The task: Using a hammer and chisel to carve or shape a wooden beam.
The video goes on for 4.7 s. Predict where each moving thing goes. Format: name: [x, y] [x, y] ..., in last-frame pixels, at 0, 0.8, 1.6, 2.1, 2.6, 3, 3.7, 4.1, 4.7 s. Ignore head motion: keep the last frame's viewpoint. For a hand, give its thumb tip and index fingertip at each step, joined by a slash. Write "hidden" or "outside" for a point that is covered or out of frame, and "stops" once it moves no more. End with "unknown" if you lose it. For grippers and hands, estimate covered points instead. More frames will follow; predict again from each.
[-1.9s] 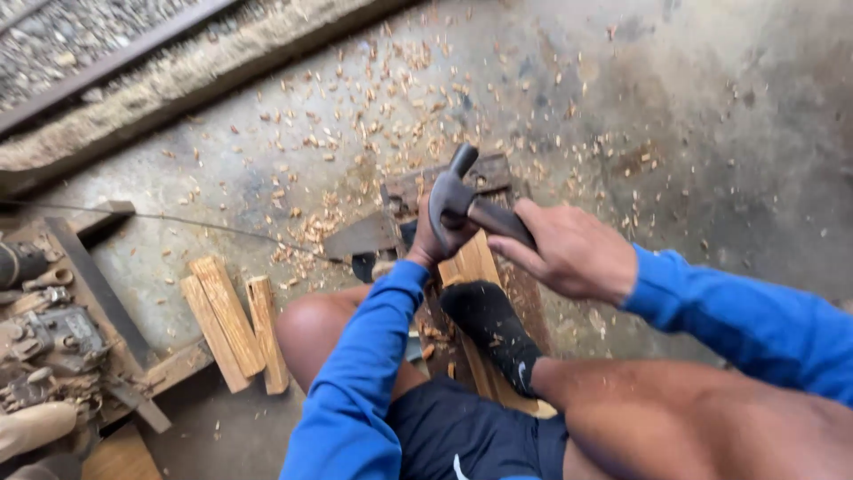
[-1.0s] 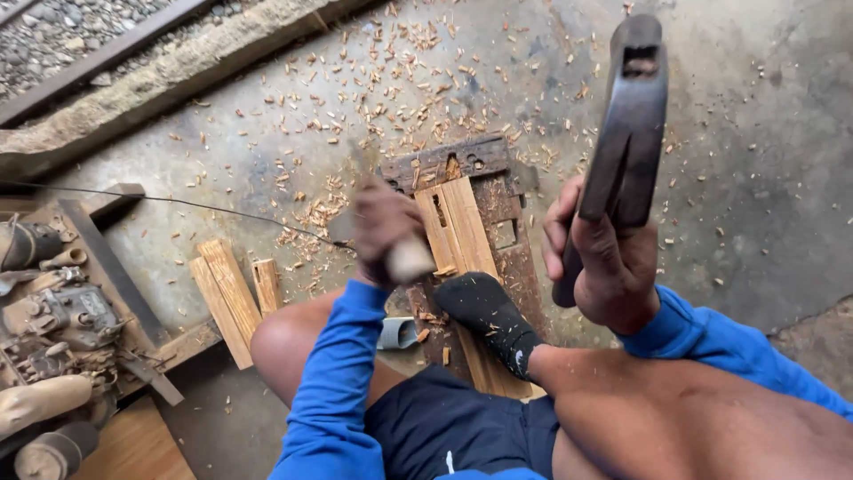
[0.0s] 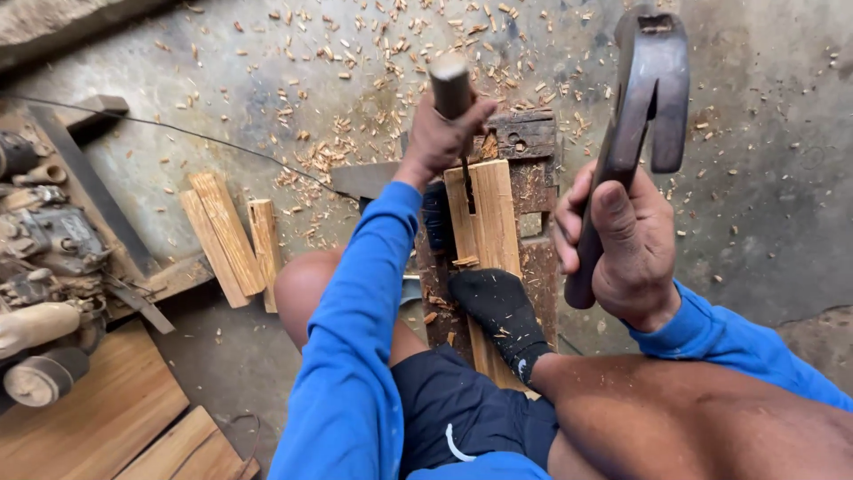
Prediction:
claw hammer: [632, 131] [622, 117] [640, 158] [565, 189] [563, 194] [602, 194] [616, 170] [620, 171] [578, 212]
narrow chisel with plain wooden handle: [456, 113] [449, 118] [580, 145] [537, 213] stops
wide chisel with black-wrapped handle: [436, 224] [436, 224] [436, 224] [436, 224] [436, 224] [415, 208] [486, 156] [514, 162] [502, 208]
left hand: [500, 116]/[481, 110] [424, 79]/[439, 77] [449, 218]/[439, 155] [448, 159]/[420, 126] [431, 192]/[386, 165] [415, 165]/[393, 150] [485, 136]/[465, 118] [526, 162]/[498, 134] [518, 224]/[504, 180]
right hand: [617, 198]/[579, 197] [610, 163]/[575, 173] [586, 204]/[608, 200] [538, 220]/[552, 213] [539, 219]/[554, 213] [565, 218]/[580, 212] [567, 214]/[585, 197] [570, 219]/[587, 202] [555, 285]/[577, 252]

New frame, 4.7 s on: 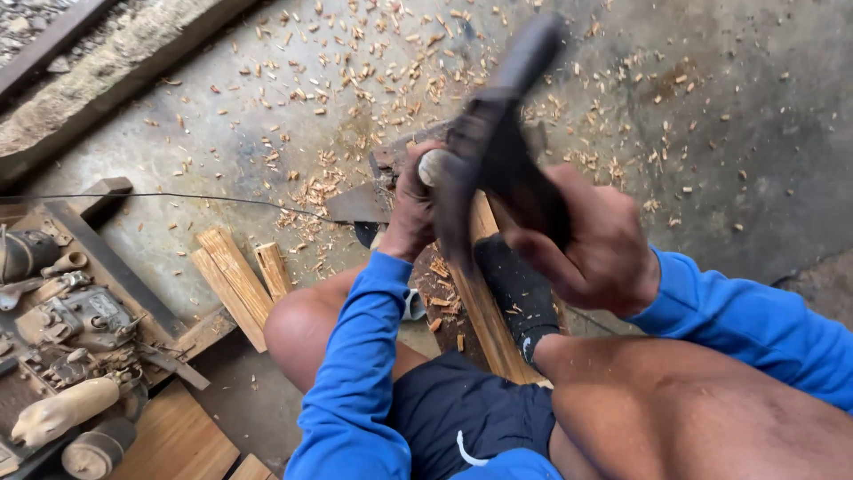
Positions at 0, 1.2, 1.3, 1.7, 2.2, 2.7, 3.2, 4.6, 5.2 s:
claw hammer: [504, 157] [492, 187] [499, 180] [519, 233] [548, 189] [553, 172] [557, 172] [552, 182] [469, 223]
wide chisel with black-wrapped handle: [432, 169] [418, 168] [389, 157] [457, 204] [436, 256] [446, 222] [403, 209] [432, 207] [402, 167]
left hand: [471, 187]/[448, 148] [456, 182]/[444, 160] [429, 162]/[410, 145] [477, 206]/[466, 186] [464, 260]/[454, 250] [470, 221]/[462, 207] [439, 208]/[418, 196] [464, 203]/[454, 190] [467, 216]/[456, 196]
right hand: [497, 230]/[515, 196] [510, 237]/[529, 211] [515, 234]/[532, 210] [517, 266]/[527, 236] [539, 238]/[541, 225] [551, 222]/[541, 208] [555, 230]/[538, 221] [555, 254]/[552, 214] [493, 261]/[516, 233]

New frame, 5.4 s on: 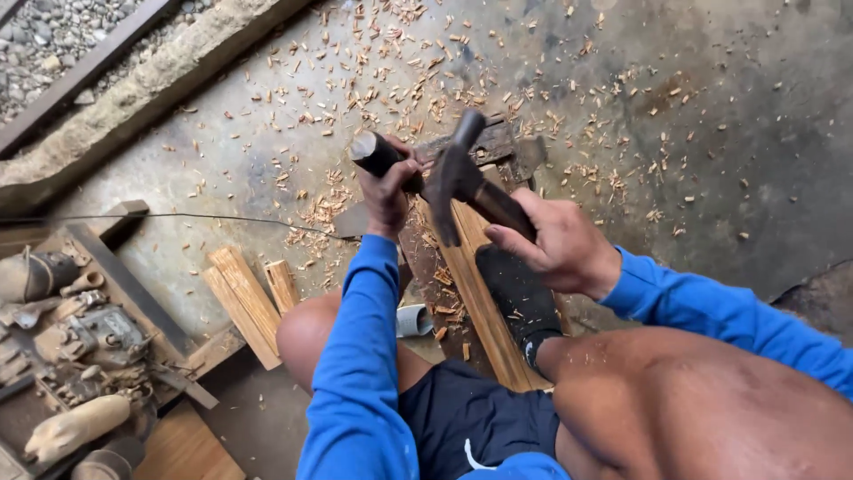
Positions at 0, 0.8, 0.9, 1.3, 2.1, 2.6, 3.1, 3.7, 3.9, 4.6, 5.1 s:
claw hammer: [475, 189] [511, 186] [513, 184] [531, 167] [508, 145] [563, 71] [525, 109] [487, 199] [460, 181] [501, 155] [493, 164]
narrow chisel with plain wooden handle: [492, 179] [492, 179] [492, 179] [492, 179] [498, 186] [500, 134] [414, 162] [435, 179] [446, 206] [424, 162] [398, 168]
wide chisel with black-wrapped handle: [389, 164] [406, 170] [391, 156] [387, 210] [406, 203] [395, 205] [376, 209] stops
left hand: [416, 168]/[407, 152] [435, 177]/[423, 165] [424, 165]/[410, 153] [382, 177]/[365, 185] [410, 193]/[392, 204] [448, 190]/[413, 151] [439, 182]/[426, 146] [446, 202]/[443, 166] [461, 211]/[451, 182] [456, 162]/[438, 152] [430, 151]/[412, 146]
right hand: [492, 238]/[512, 224] [504, 238]/[511, 224] [511, 235]/[510, 219] [525, 215]/[520, 210] [493, 190]/[511, 169] [501, 143]/[531, 116] [482, 184]/[508, 148] [482, 232]/[491, 198] [482, 227]/[504, 201] [501, 217]/[492, 197] [490, 218]/[484, 189]

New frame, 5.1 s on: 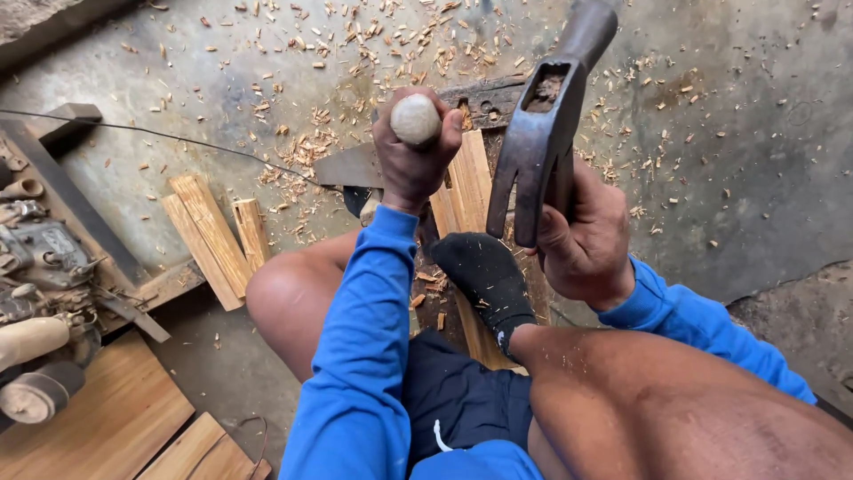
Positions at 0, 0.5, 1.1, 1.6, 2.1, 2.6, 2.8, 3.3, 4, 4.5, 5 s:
claw hammer: [549, 147] [474, 152] [580, 111] [570, 116] [565, 124] [550, 124] [537, 130] [424, 111] [494, 83] [573, 114] [560, 109]
narrow chisel with plain wooden handle: [417, 127] [446, 168] [392, 84] [433, 90] [408, 99] [394, 119] [415, 120] [434, 140] [455, 185] [434, 224] [400, 128]
left hand: [458, 113]/[439, 103] [470, 132]/[453, 114] [400, 21]/[409, 41] [465, 62]/[447, 55] [395, 40]/[411, 60] [430, 106]/[421, 108] [457, 113]/[445, 116] [465, 135]/[459, 124] [489, 186]/[468, 169] [460, 185]/[441, 189] [443, 118]/[424, 120]
right hand: [539, 211]/[525, 172] [494, 199]/[524, 169] [574, 188]/[552, 174] [565, 178]/[550, 174] [564, 169]/[550, 176] [552, 176]/[541, 182] [540, 181]/[531, 185] [455, 158]/[493, 119] [500, 159]/[515, 125] [565, 189]/[538, 178] [560, 169]/[537, 175]

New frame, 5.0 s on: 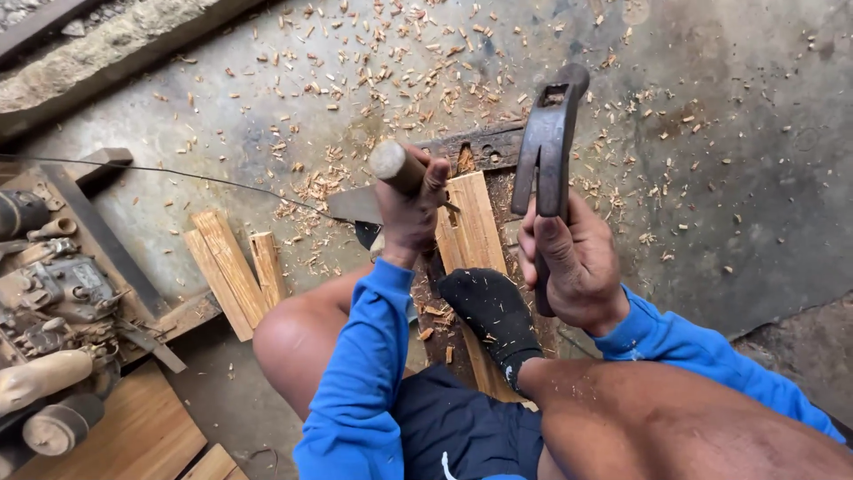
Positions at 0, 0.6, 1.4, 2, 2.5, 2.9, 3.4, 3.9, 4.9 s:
claw hammer: [550, 167] [494, 112] [442, 84] [456, 80] [496, 2] [465, 35] [516, 115] [492, 249] [446, 71]
narrow chisel with plain wooden handle: [405, 173] [426, 130] [433, 120] [449, 174] [437, 131] [441, 122] [424, 190] [459, 228] [434, 116]
left hand: [445, 164]/[428, 164] [460, 121]/[430, 100] [463, 125]/[451, 122] [475, 178]/[465, 167] [466, 123]/[459, 129] [464, 134]/[459, 143] [471, 191]/[453, 189] [489, 220]/[480, 216] [462, 119]/[456, 126]
right hand: [550, 223]/[531, 224] [507, 162]/[507, 164] [455, 43]/[482, 45] [462, 105]/[498, 120] [470, 31]/[500, 64] [477, 68]/[507, 96] [527, 167]/[523, 182] [519, 289]/[538, 256] [466, 61]/[486, 50]

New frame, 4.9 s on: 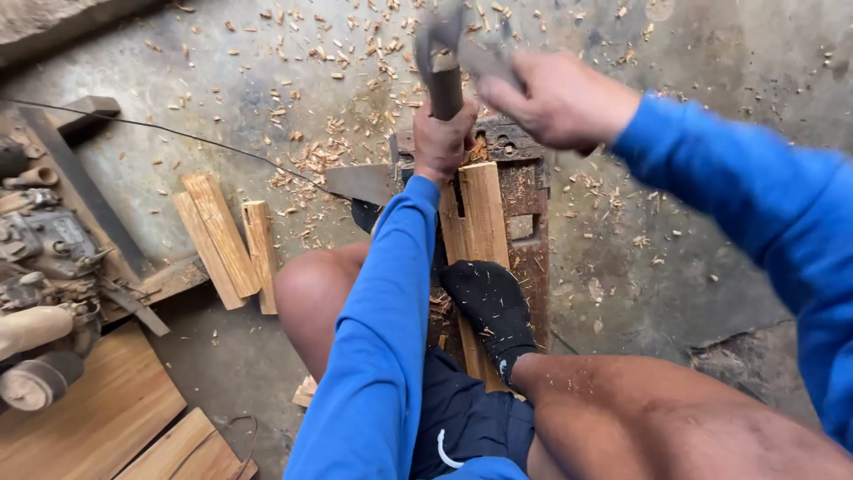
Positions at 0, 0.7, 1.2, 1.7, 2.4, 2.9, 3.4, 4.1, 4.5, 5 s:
claw hammer: [473, 56] [493, 120] [539, 129] [489, 195] [499, 189] [573, 158] [597, 161] [539, 247] [515, 312] [497, 328]
narrow chisel with plain wooden handle: [446, 104] [419, 217] [450, 180] [465, 200] [467, 229] [469, 252] [406, 240] [467, 258] [475, 250] [481, 256]
left hand: [474, 109]/[467, 116] [480, 215]/[464, 209] [492, 178]/[476, 179] [502, 197]/[492, 181] [489, 191]/[486, 177] [502, 249]/[495, 248] [459, 227]/[430, 233] [490, 264]/[478, 244] [494, 257]/[495, 251] [492, 253]/[497, 246]
right hand: [496, 48]/[515, 38] [500, 152]/[509, 172] [546, 177]/[539, 190] [523, 233]/[543, 203] [525, 234]/[549, 216] [571, 220]/[559, 211] [591, 213]/[567, 211] [560, 285]/[567, 255] [544, 325]/[545, 296] [546, 312]/[543, 294]

